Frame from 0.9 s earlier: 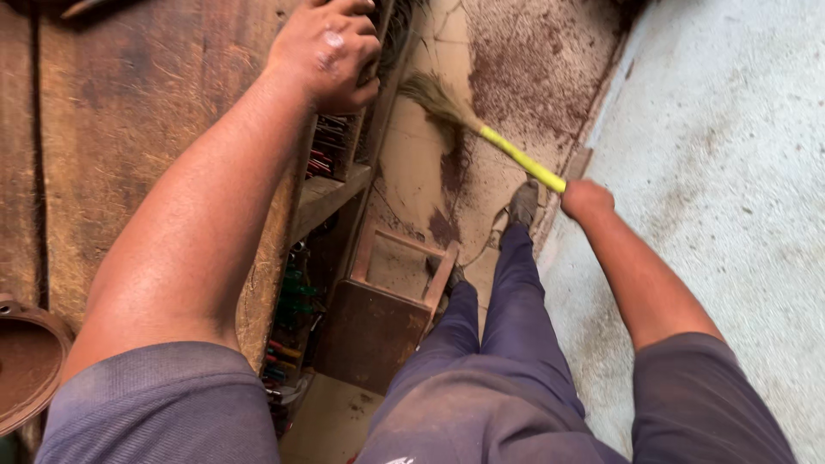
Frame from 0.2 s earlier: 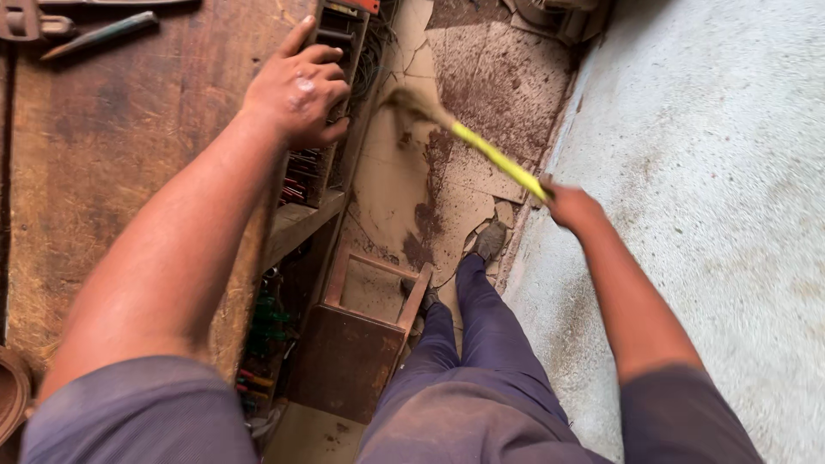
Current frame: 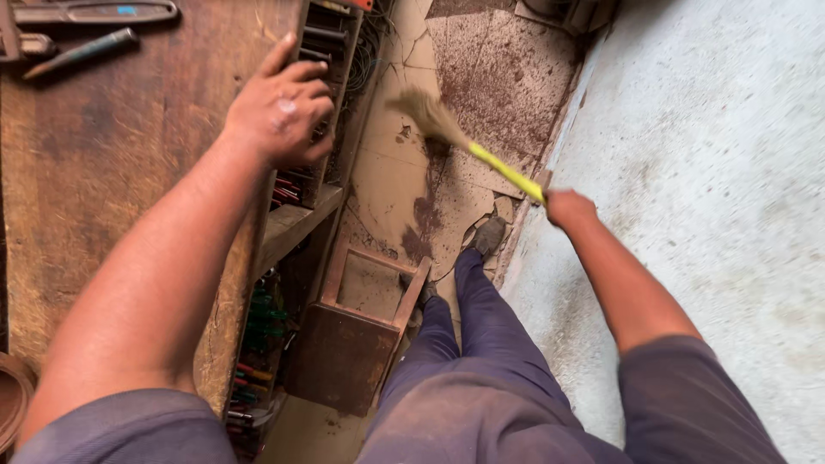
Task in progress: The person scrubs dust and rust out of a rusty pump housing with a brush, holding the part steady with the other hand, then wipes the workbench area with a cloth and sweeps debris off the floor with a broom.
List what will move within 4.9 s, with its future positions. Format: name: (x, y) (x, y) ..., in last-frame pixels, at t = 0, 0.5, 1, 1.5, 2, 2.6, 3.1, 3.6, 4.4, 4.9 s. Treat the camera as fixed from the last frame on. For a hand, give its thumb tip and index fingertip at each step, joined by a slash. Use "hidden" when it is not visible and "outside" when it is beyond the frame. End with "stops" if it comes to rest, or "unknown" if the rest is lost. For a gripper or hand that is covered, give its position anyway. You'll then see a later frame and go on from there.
grass broom with yellow-green handle: (485, 156) (549, 180) (491, 120) (452, 113) (433, 101) (474, 110) (465, 185) (474, 102) (477, 135) (484, 121)
left hand: (325, 140)/(313, 116) (323, 147)/(315, 122) (326, 156)/(324, 130) (334, 175)/(337, 152) (339, 172)/(339, 149) (344, 159)/(340, 131) (343, 156)/(340, 125) (340, 154)/(336, 125) (346, 157)/(342, 128) (349, 160)/(344, 131)
right hand: (549, 201)/(537, 193) (632, 215)/(646, 202) (548, 206)/(547, 180) (461, 202)/(464, 175) (447, 198)/(446, 168) (461, 215)/(474, 189) (449, 264)/(472, 232) (455, 161)/(473, 133) (469, 191)/(481, 172) (485, 207)/(501, 174)

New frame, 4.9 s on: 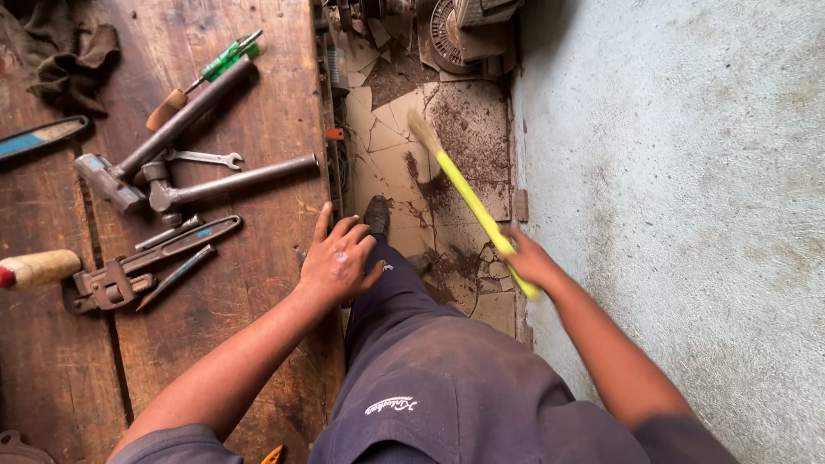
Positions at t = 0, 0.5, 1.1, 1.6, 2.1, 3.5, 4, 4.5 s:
grass broom with yellow-green handle: (464, 189) (472, 250) (442, 234) (433, 228) (491, 301) (491, 221) (471, 144) (431, 179)
right hand: (494, 254)/(494, 223) (502, 310)/(501, 280) (465, 284)/(464, 277) (469, 290)/(466, 270) (533, 382)/(528, 353) (510, 319)/(512, 310) (449, 224)/(454, 204) (370, 224)/(388, 214)

